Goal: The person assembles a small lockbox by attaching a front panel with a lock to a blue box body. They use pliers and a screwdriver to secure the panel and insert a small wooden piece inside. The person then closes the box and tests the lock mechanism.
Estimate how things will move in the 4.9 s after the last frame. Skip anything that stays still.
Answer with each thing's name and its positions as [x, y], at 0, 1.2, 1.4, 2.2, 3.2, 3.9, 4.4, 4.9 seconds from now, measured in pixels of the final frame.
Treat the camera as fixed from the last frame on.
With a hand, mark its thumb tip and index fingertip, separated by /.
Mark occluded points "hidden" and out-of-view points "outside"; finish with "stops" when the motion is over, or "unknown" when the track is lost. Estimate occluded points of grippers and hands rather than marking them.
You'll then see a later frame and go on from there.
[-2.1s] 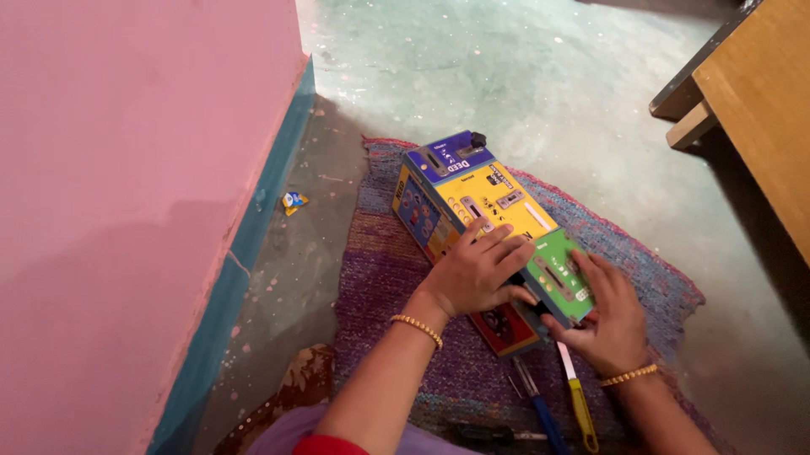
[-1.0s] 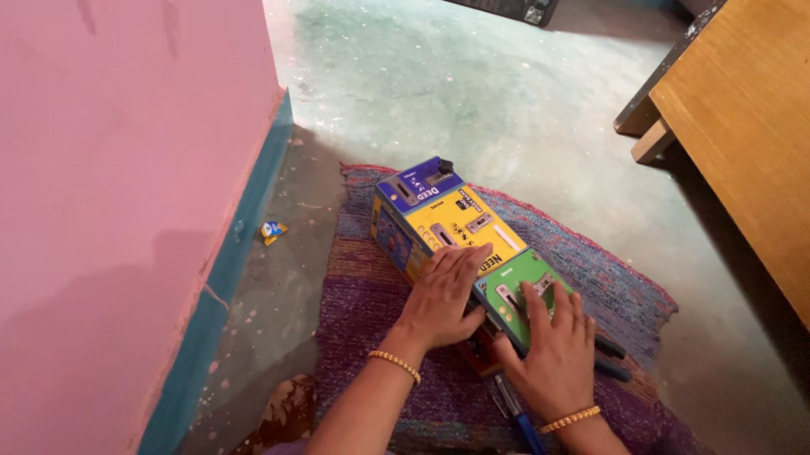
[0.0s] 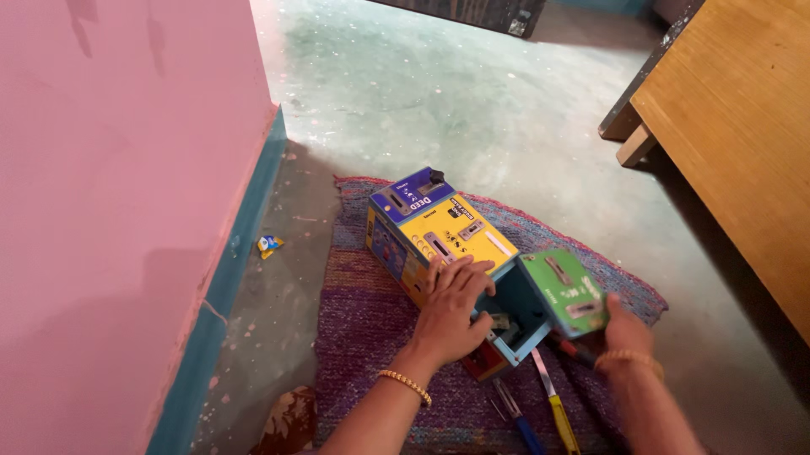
green SEED lid panel: [566, 292] [547, 256] stops
folded yellow banknote: [499, 321] [499, 321] [499, 321] [499, 321] hidden [550, 291] [474, 249] [458, 242]
left hand: [484, 315]/[486, 296] [492, 313]/[491, 288] [488, 312]/[492, 278] [433, 276]/[413, 253] [432, 271]/[418, 253] [492, 277]/[471, 254] [474, 262]/[467, 251] [459, 245]/[459, 257]
right hand: [615, 297]/[598, 303] [534, 259]/[540, 255] [530, 256]/[537, 253] [507, 315]/[488, 308] [469, 361]/[462, 354] [528, 261]/[523, 273] [517, 298]/[507, 306] [481, 357]/[491, 351]

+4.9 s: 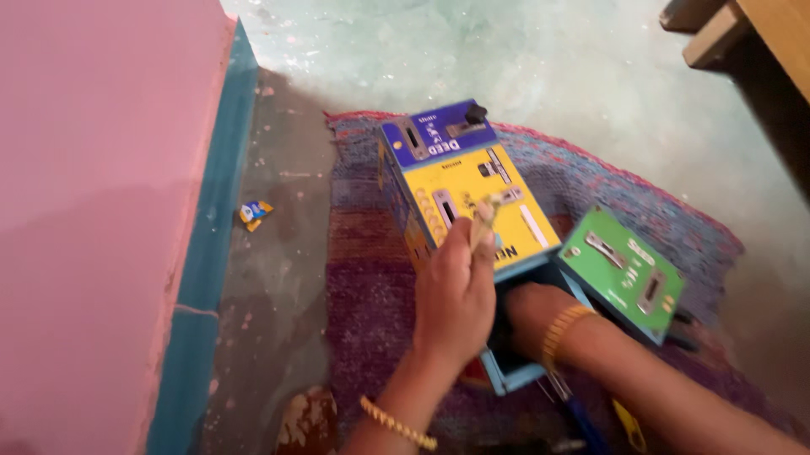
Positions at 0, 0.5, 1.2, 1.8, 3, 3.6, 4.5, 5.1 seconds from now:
folded yellow banknote: [483, 220] [479, 212] [496, 241] [492, 234] [458, 268] [436, 259] [501, 318] [517, 320]
folded light blue banknote: hidden hidden hidden hidden [493, 296] [474, 288] [535, 355] [559, 355]
small bunch of coins: hidden hidden hidden hidden [482, 321] [464, 313] [511, 380] [523, 384]
left hand: [487, 228]/[486, 238] [487, 236]/[483, 223] [486, 262]/[502, 231] [510, 292]/[496, 240] [465, 263]/[496, 272] [438, 256]/[473, 260] [507, 316]/[554, 334] [518, 317]/[568, 333]
right hand: [509, 337]/[521, 328] [508, 336]/[503, 319] [497, 332]/[497, 319] [512, 305]/[517, 294] [532, 294]/[526, 293] [482, 280]/[480, 293] [617, 378]/[595, 358] [566, 392]/[577, 358]

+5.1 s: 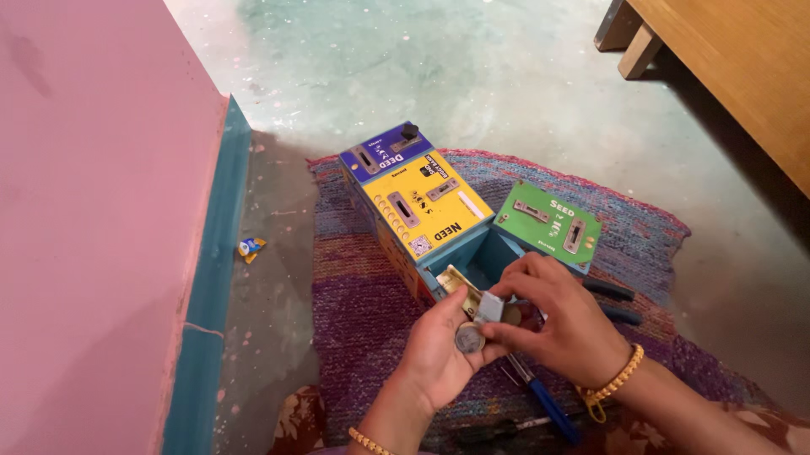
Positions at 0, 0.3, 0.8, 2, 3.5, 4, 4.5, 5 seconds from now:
green SEED lid panel: [548, 225] [548, 225] [548, 225] [548, 225] [548, 225] [557, 227] [557, 227] [543, 275]
folded yellow banknote: [459, 288] [468, 292] [517, 289] [507, 335] [331, 266] [386, 296] [384, 318] [384, 318]
folded light blue banknote: [490, 307] [525, 280] [545, 270] [532, 325] [356, 297] [365, 321] [374, 347] [374, 347]
small bunch of coins: [470, 337] [470, 334] [463, 329] [474, 340] hidden hidden [368, 313] [368, 313]
left hand: [459, 285]/[498, 292] [464, 285]/[504, 305] [463, 278]/[499, 303] [462, 289]/[503, 296] [347, 265]/[353, 272] [393, 305]/[371, 282] [507, 312]/[443, 279] [447, 284]/[441, 282]
right hand: [494, 331]/[500, 304] [530, 274]/[517, 276] [549, 255]/[542, 260] [522, 333]/[501, 310] [497, 309]/[498, 284] [551, 271]/[572, 250] [582, 215]/[587, 213] [569, 284]/[579, 286]

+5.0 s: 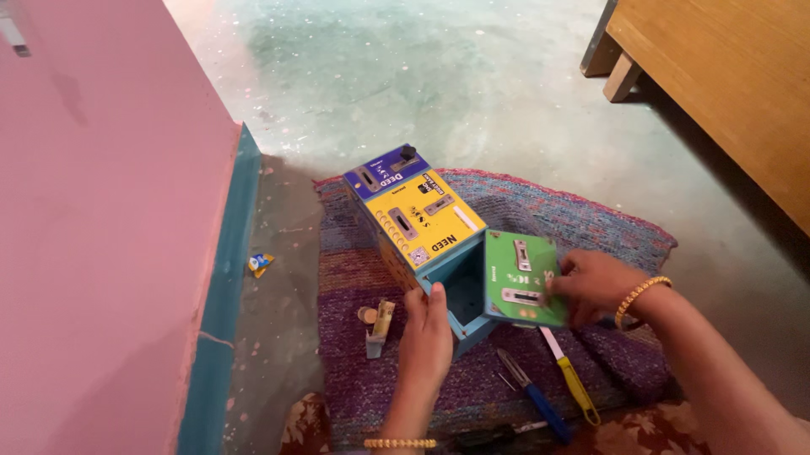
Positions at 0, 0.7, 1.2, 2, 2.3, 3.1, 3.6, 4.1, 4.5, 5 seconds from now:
colorful wooden money box: [424, 240] [408, 242] [408, 238] [413, 237] [411, 232] [427, 259] [427, 259] [427, 259] [412, 254] [410, 252]
green SEED lid panel: [524, 278] [507, 292] [483, 284] [473, 284] [467, 279] [470, 297] [470, 297] [470, 297] [470, 297] [457, 296]
small metal nail: hidden hidden hidden hidden hidden hidden hidden hidden [540, 261] [521, 274]
left hand: [436, 286]/[432, 287] [550, 346]/[475, 277] [500, 341]/[465, 264] [483, 345]/[425, 254] [476, 340]/[403, 251] [472, 389]/[403, 321] [484, 410]/[479, 407] [411, 368]/[400, 363] [479, 356]/[397, 285] [468, 353]/[402, 280]
right hand: [550, 287]/[560, 289] [497, 244]/[507, 239] [489, 238]/[509, 241] [504, 250]/[518, 253] [521, 272]/[519, 265] [564, 291]/[551, 292] [498, 372]/[512, 367] [500, 376]/[501, 366] [548, 262]/[550, 250] [530, 277]/[535, 270]

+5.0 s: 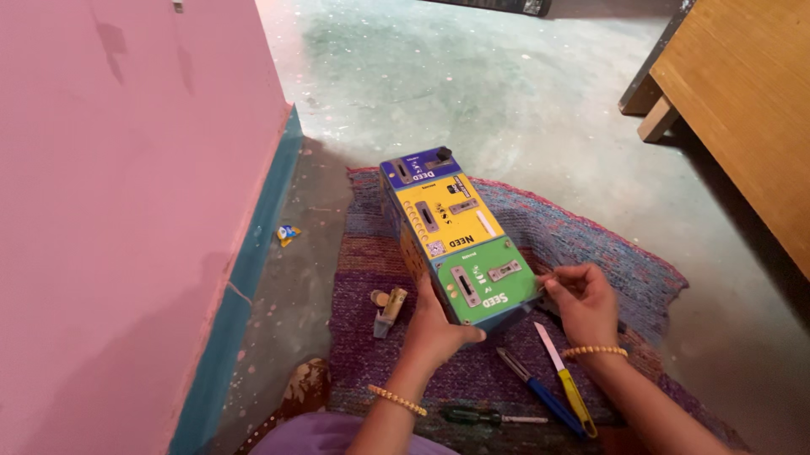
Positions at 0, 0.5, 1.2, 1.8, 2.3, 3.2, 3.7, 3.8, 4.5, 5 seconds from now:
green SEED lid panel: [486, 279] [485, 282] [505, 270] [506, 265] [503, 271] [506, 277] [498, 274] [499, 274] [494, 273] [500, 268]
blue-handled peeler: [539, 391] [539, 391] [539, 391] [539, 391] [539, 391] [542, 398] [551, 329] [547, 331] [563, 325] [564, 274]
left hand: [485, 336]/[434, 262] [479, 332]/[443, 279] [480, 317]/[459, 288] [463, 284]/[457, 283] [460, 283]/[453, 284] [478, 293]/[461, 269] [503, 334]/[459, 264] [499, 325]/[462, 266] [495, 321]/[466, 275] [495, 326]/[441, 252]
right hand: [552, 281]/[558, 275] [547, 280]/[551, 272] [557, 269]/[562, 279] [529, 276]/[549, 291] [518, 278]/[550, 283] [533, 374]/[545, 371] [563, 346]/[561, 341] [560, 328]/[545, 308] [534, 317]/[518, 300] [545, 290]/[566, 280]

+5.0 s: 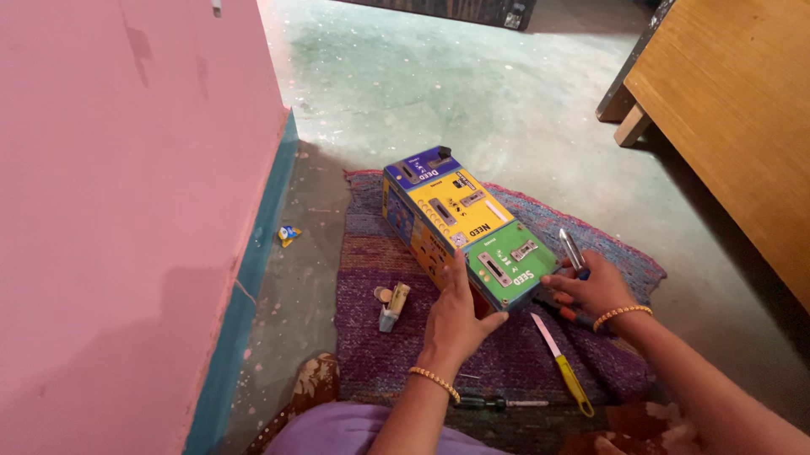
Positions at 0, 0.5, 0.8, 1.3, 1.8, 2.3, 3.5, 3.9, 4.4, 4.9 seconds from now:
blue-handled peeler: [576, 259] [571, 272] [558, 309] [538, 370] stops
small metal nail: [470, 375] [470, 375] [470, 375] [502, 336] [534, 298] [566, 260] stops
left hand: [505, 316]/[452, 247] [505, 313]/[457, 244] [502, 319]/[457, 249] [517, 314]/[471, 251] [509, 312]/[478, 259] stops
right hand: [548, 282]/[565, 273] [541, 284]/[566, 273] [512, 373]/[518, 370] [456, 389]/[445, 372] [512, 395]/[505, 383] [575, 253]/[579, 257] [560, 255]/[574, 277] [565, 264]/[570, 262] [555, 259]/[573, 269] [567, 265]/[569, 256]

